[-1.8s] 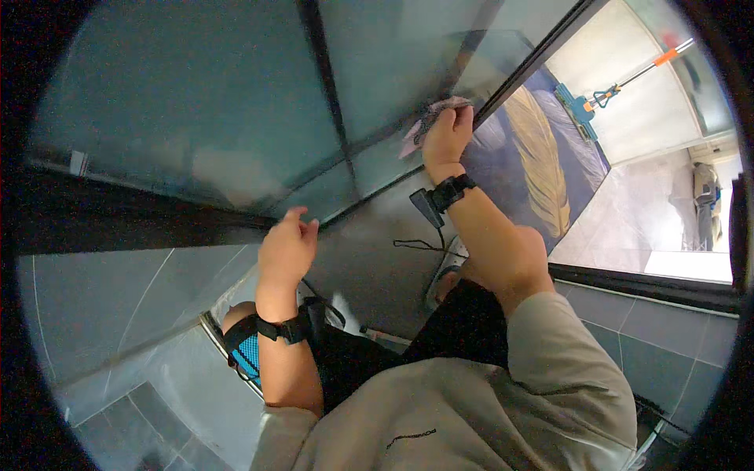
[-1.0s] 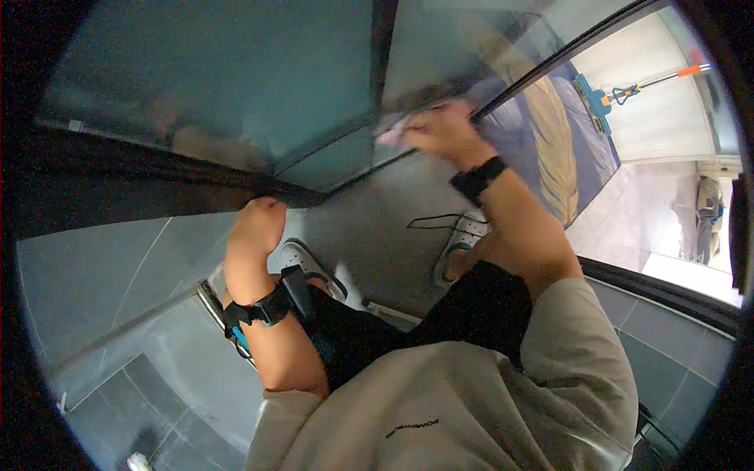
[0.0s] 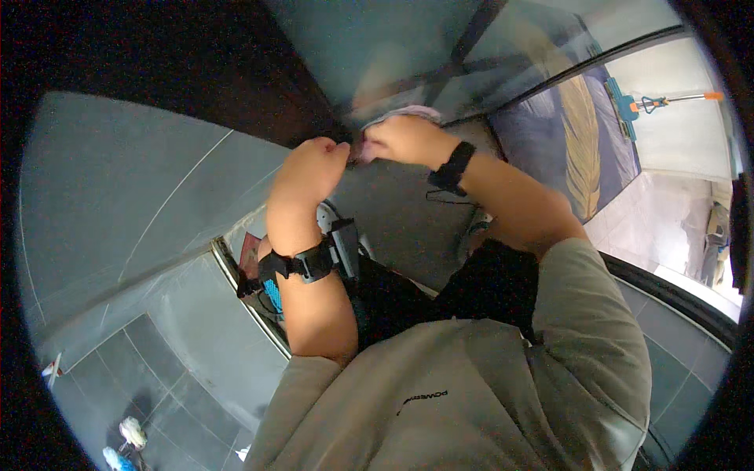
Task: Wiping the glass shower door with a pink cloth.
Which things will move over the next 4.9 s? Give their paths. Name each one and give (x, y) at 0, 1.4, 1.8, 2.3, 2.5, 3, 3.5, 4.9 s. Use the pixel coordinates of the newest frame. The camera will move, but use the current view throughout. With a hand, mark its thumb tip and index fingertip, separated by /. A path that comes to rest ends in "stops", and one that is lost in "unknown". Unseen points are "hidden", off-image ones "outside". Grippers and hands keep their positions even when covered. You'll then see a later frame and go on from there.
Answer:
pink cleaning cloth: (395, 118) (441, 117) (444, 115) (447, 116) (446, 116) (447, 116) (490, 79) (491, 99)
left hand: (344, 145)/(335, 154) (389, 170)/(391, 174) (396, 175)/(396, 169) (420, 155)/(424, 148) (415, 155)/(421, 146) (401, 158)/(409, 148) (385, 153)/(390, 141) (420, 207)/(414, 188)
right hand: (378, 149)/(385, 143) (444, 115)/(444, 115) (448, 113)/(448, 110) (449, 115)/(451, 112) (446, 116)/(449, 112) (447, 114)/(450, 110) (507, 68)/(506, 64) (496, 90)/(486, 84)

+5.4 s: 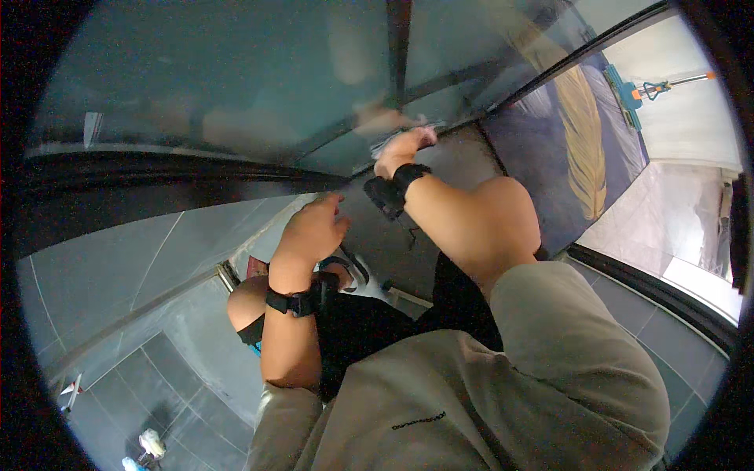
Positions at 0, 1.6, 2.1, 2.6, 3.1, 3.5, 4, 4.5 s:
pink cleaning cloth: (403, 137) (330, 198) (299, 171) hidden hidden hidden hidden hidden
left hand: (344, 217)/(339, 197) (293, 209)/(289, 219) (245, 209)/(251, 209) (266, 236)/(271, 236) (289, 225)/(290, 226) (301, 218)/(301, 216) (319, 224)/(319, 222) (310, 229)/(306, 226)
right hand: (393, 160)/(405, 148) (353, 184)/(330, 180) (334, 140)/(294, 135) unknown

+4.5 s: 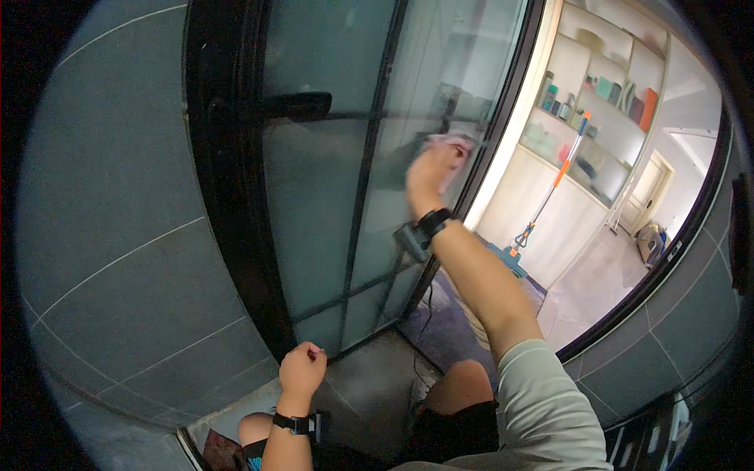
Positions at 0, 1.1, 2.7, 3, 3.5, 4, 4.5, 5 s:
pink cleaning cloth: (448, 153) (288, 253) (407, 216) (412, 124) (445, 120) (316, 162) (486, 113) (365, 92)
left hand: (320, 352)/(316, 353) (347, 351)/(342, 353) (357, 373)/(345, 369) (359, 374)/(346, 369) (364, 376)/(351, 369) (367, 376)/(354, 369) (368, 377)/(351, 369) (362, 382)/(347, 372)
right hand: (428, 141)/(429, 139) (278, 283)/(270, 271) (416, 190)/(411, 178) (382, 134)/(395, 104) (428, 136)/(434, 117) (320, 186)/(297, 170) (470, 106)/(478, 91) (363, 124)/(357, 117)

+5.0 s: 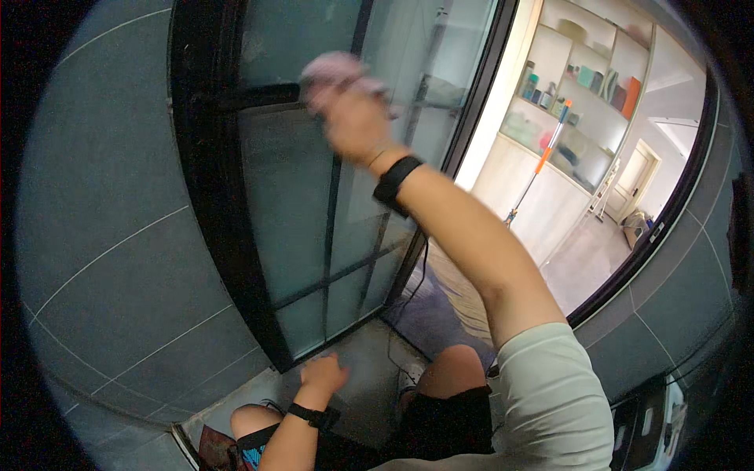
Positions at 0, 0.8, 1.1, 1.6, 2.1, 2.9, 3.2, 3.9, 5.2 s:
pink cleaning cloth: (342, 82) (415, 69) (297, 185) (420, 187) (309, 215) (302, 207) (369, 196) (292, 238) (339, 264)
left hand: (348, 368)/(333, 359) (348, 366)/(332, 357) (350, 369)/(335, 362) (344, 376)/(330, 369) (351, 376)/(335, 368) (349, 380)/(335, 370) (344, 385)/(329, 375) (350, 384)/(336, 375) (354, 384)/(338, 374)
right hand: (341, 112)/(334, 106) (385, 79)/(394, 62) (302, 215)/(292, 208) (421, 168)/(419, 168) (315, 238)/(301, 234) (279, 260)/(273, 225) (355, 217)/(358, 206) (284, 286)/(279, 259) (335, 289)/(331, 274)

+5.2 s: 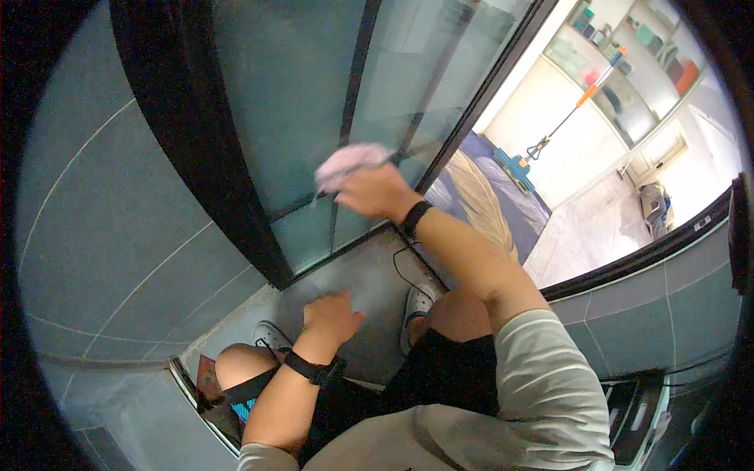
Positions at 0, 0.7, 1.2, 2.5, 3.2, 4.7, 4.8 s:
pink cleaning cloth: (351, 165) (311, 151) (396, 133) (370, 164) (320, 192) (324, 226) (339, 226)
left hand: (360, 315)/(341, 301) (358, 315)/(341, 302) (361, 312)/(344, 299) (366, 315)/(350, 303) (362, 322)/(348, 308) (360, 339)/(354, 332) (359, 338)/(352, 330)
right hand: (344, 196)/(340, 177) (278, 207)/(286, 177) (376, 156)/(387, 137) (369, 185)/(368, 173) (304, 217)/(315, 194) (327, 246)/(318, 231) (347, 237)/(339, 223)

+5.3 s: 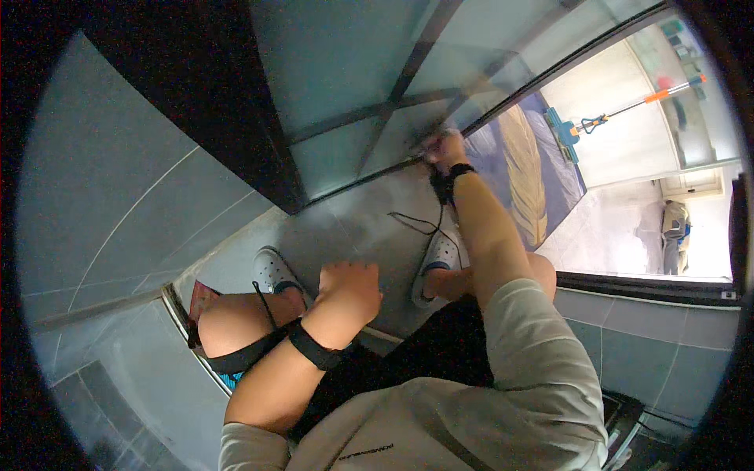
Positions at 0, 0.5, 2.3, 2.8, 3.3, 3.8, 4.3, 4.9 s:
pink cleaning cloth: (437, 142) (340, 140) (483, 122) (343, 191) (504, 111) (344, 138) (531, 78) (495, 72)
left hand: (371, 296)/(360, 280) (364, 302)/(363, 301) (381, 303)/(381, 298) (369, 315)/(366, 310) (363, 306)/(363, 299) (387, 303)/(386, 298) (374, 297)/(379, 283) (368, 302)/(369, 290)
right hand: (427, 134)/(419, 134) (320, 174)/(316, 162) (473, 120)/(467, 120) (346, 183)/(344, 181) (485, 112)/(486, 104) (338, 142)/(345, 131) (526, 67)/(533, 62) (478, 75)/(476, 70)

